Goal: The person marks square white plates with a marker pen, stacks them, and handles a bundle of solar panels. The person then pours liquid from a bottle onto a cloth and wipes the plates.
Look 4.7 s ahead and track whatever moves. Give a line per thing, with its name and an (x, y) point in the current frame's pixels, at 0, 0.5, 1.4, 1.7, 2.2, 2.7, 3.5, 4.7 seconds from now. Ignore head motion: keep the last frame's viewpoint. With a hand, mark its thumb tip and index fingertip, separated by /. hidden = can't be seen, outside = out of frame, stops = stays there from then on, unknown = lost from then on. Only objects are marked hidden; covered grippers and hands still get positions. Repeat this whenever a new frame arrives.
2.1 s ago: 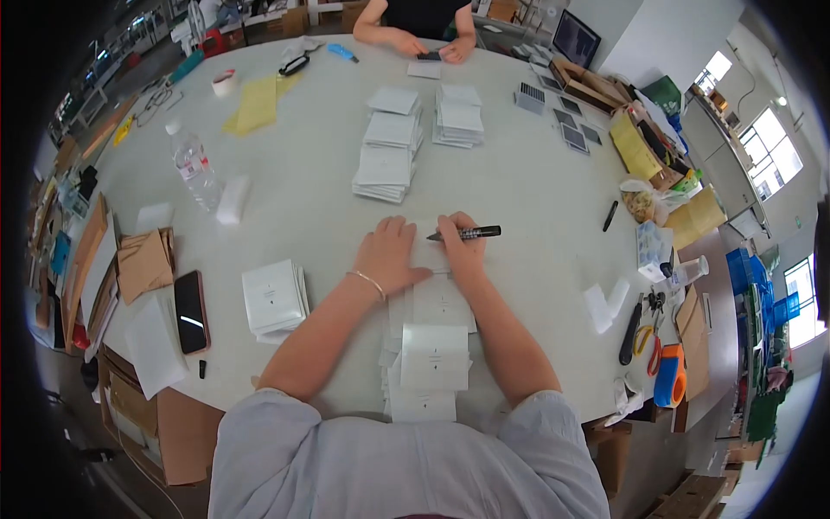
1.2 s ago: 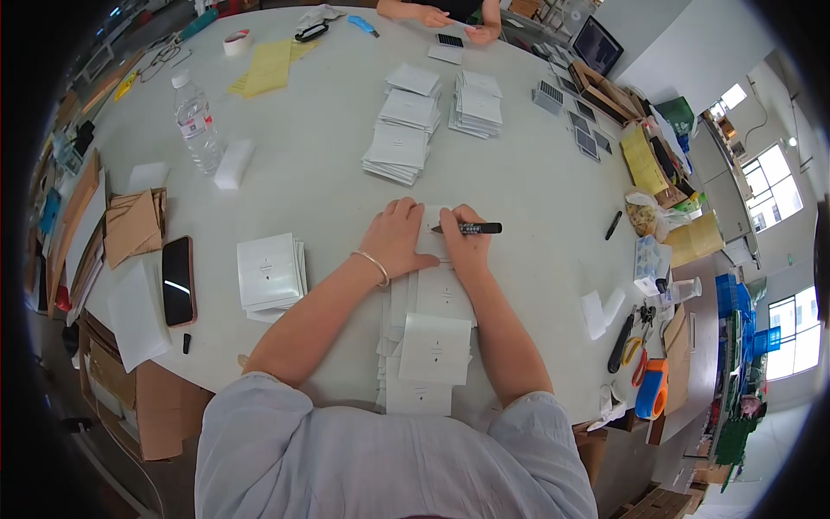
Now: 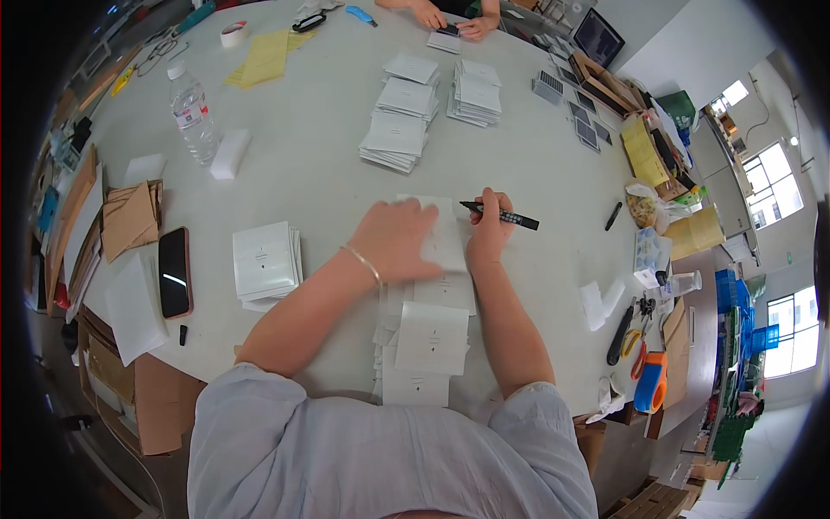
black marker pen: (501, 215) (462, 214) (463, 221) (463, 221) (489, 218) (495, 218) (486, 217) (495, 212)
square white plate: (434, 239) (437, 334) (437, 334) (437, 334) (437, 334) (437, 334) (437, 334) hidden
left hand: (433, 269)/(426, 219) (426, 257)/(411, 226) (421, 250)/(410, 211) (420, 250)/(411, 209) (420, 249)/(410, 209) (423, 249)/(407, 210) (435, 249)/(403, 220) (433, 256)/(414, 227)
right hand: (486, 189)/(482, 205) (435, 199)/(440, 210) (436, 208)/(443, 222) (435, 210)/(443, 224) (472, 196)/(470, 213) (480, 195)/(475, 211) (465, 197)/(466, 215) (477, 193)/(474, 210)

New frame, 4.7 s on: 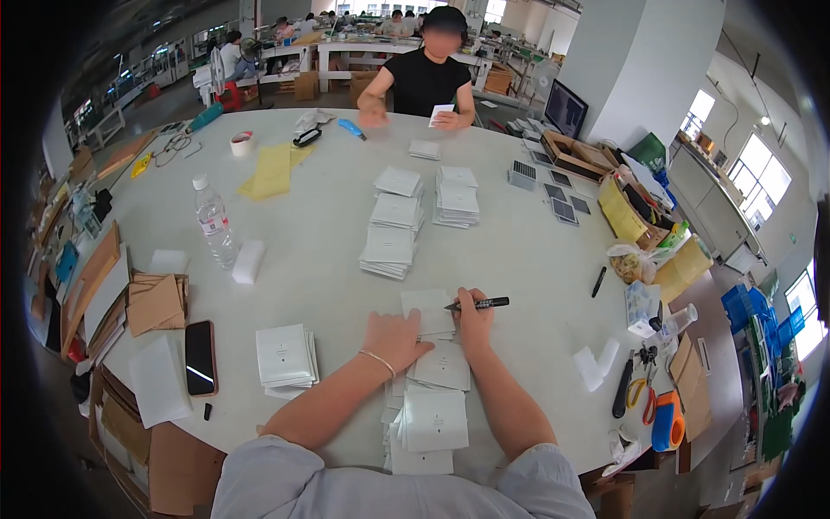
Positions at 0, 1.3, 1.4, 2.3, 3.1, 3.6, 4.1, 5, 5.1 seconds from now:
black marker pen: (479, 304) (461, 303) (462, 303) (465, 307) (454, 307) (463, 310) (461, 311) (481, 304) (476, 303)
square white plate: (427, 311) (427, 311) (427, 311) (427, 311) (427, 311) (427, 311) (427, 311) (429, 320) (434, 346)
left hand: (428, 347)/(410, 324) (424, 343)/(417, 303) (425, 343)/(418, 304) (427, 342)/(416, 305) (427, 341)/(417, 303) (427, 341)/(417, 304) (427, 341)/(417, 303) (425, 345)/(415, 312) (428, 369)/(420, 339)
right hand: (461, 289)/(460, 304) (437, 292)/(443, 304) (437, 292)/(442, 305) (441, 295)/(448, 308) (433, 296)/(441, 306) (439, 300)/(447, 312) (438, 301)/(446, 311) (465, 287)/(463, 301) (459, 287)/(459, 301)

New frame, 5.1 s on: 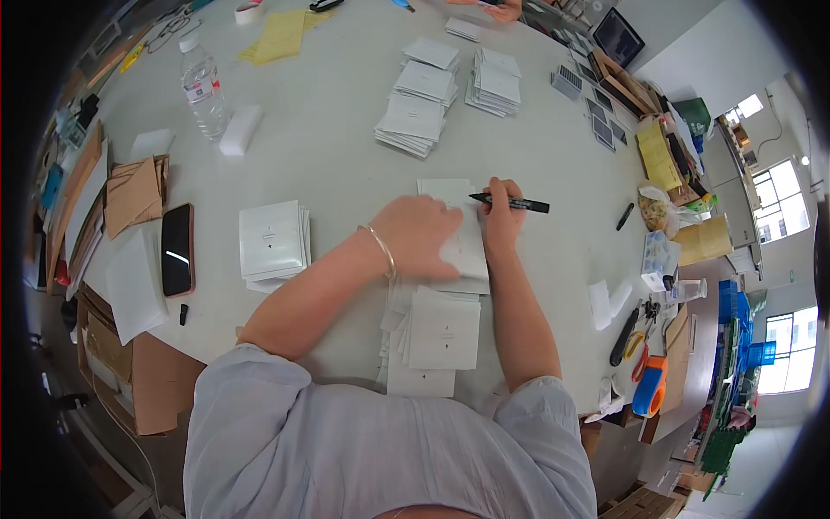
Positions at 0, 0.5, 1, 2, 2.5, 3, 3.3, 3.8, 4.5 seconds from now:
black marker pen: (510, 202) (485, 202) (492, 205) (519, 205) (484, 198) (489, 199) (485, 203) (491, 203) (490, 197)
square white plate: (454, 244) (463, 319) (463, 319) (463, 319) hidden hidden hidden hidden hidden
square white plate: (442, 191) (442, 191) (442, 191) (454, 226) (463, 309) (463, 309) (463, 309) (463, 309) hidden
left hand: (446, 272)/(440, 233) (446, 236)/(436, 210) (438, 236)/(433, 201) (445, 246)/(433, 206) (437, 228)/(427, 194) (435, 234)/(425, 196) (435, 234)/(425, 198) (435, 233)/(425, 197) (452, 277)/(446, 246)
right hand: (494, 179)/(490, 196) (460, 184)/(465, 197) (467, 190)/(471, 205) (508, 180)/(502, 195) (458, 181)/(463, 194) (461, 184)/(466, 196) (458, 189)/(464, 205) (464, 189)/(470, 206) (467, 179)/(469, 196)

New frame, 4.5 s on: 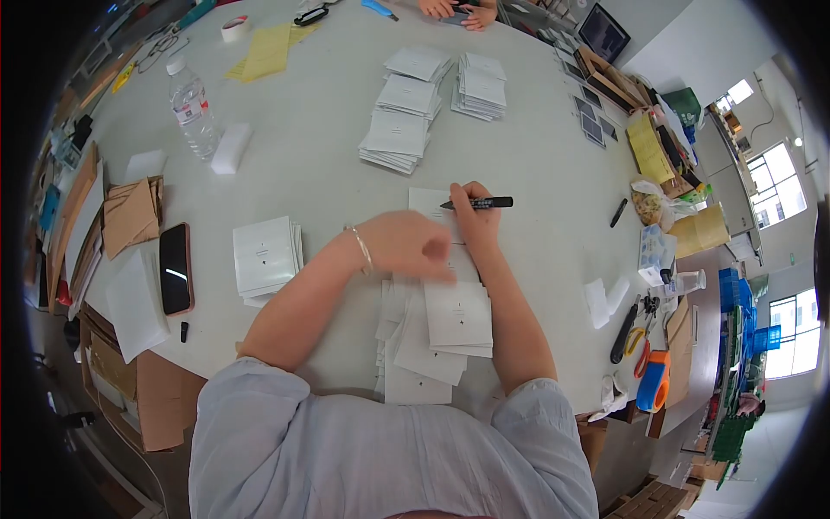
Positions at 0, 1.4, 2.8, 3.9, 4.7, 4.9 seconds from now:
square white plate: hidden (432, 210) (455, 279) (451, 265) stops
left hand: (442, 284)/(436, 254) (421, 237)/(409, 207) (432, 288)/(432, 253) (426, 239)/(421, 229) (426, 239)/(424, 215) (424, 242)/(423, 213)

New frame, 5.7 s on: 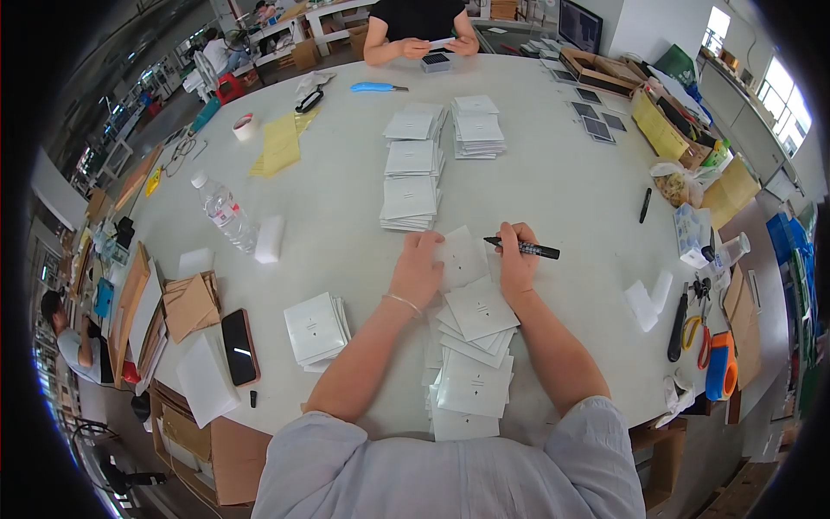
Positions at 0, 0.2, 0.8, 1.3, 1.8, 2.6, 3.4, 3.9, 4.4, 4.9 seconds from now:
black marker pen: (523, 247) (517, 243) (503, 244) (491, 246) (487, 247) (495, 246) stops
left hand: (438, 267)/(436, 241) (431, 265)/(429, 239) (454, 279)/(441, 258) (454, 286)/(440, 266) unknown
right hand: (503, 225)/(503, 240) (497, 224)/(498, 240) (477, 232)/(485, 247) (464, 238)/(473, 249) (460, 242)/(470, 248) (466, 232)/(470, 241) (461, 237)/(471, 246) (473, 249)/(477, 224) (484, 250)/(491, 222) (482, 254)/(490, 221)

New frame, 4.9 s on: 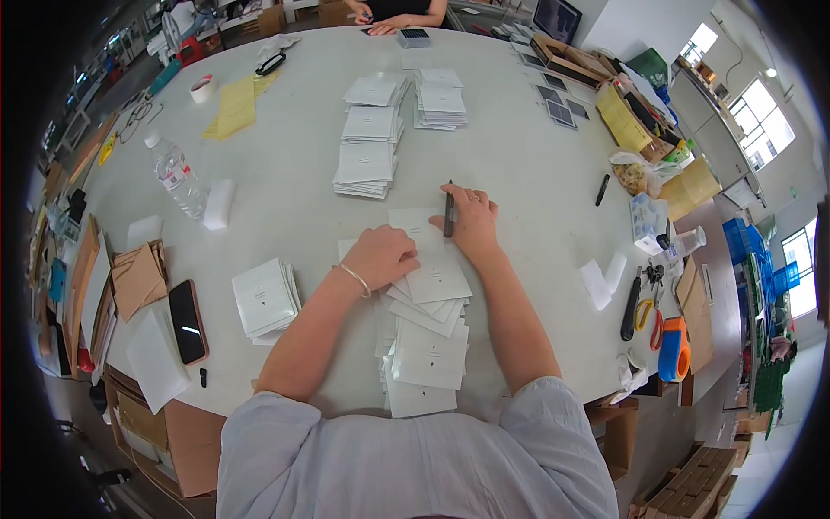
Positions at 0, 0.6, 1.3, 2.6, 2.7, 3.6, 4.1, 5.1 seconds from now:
black marker pen: (449, 211) (454, 207) (505, 203) (496, 171) stops
square white plate: (418, 230) (434, 213) (461, 202) (481, 45) (481, 45) (481, 45) (481, 45) hidden
left hand: (414, 265)/(408, 261) (413, 267)/(405, 262) (415, 267)/(405, 262) (414, 267)/(406, 261) (414, 267)/(406, 261) (416, 265)/(408, 260) (415, 263)/(416, 258) (215, 411)/(286, 450)
right hand: (437, 223)/(447, 190) (439, 218)/(455, 185) (492, 187)/(504, 181) (483, 172)/(495, 154) stops

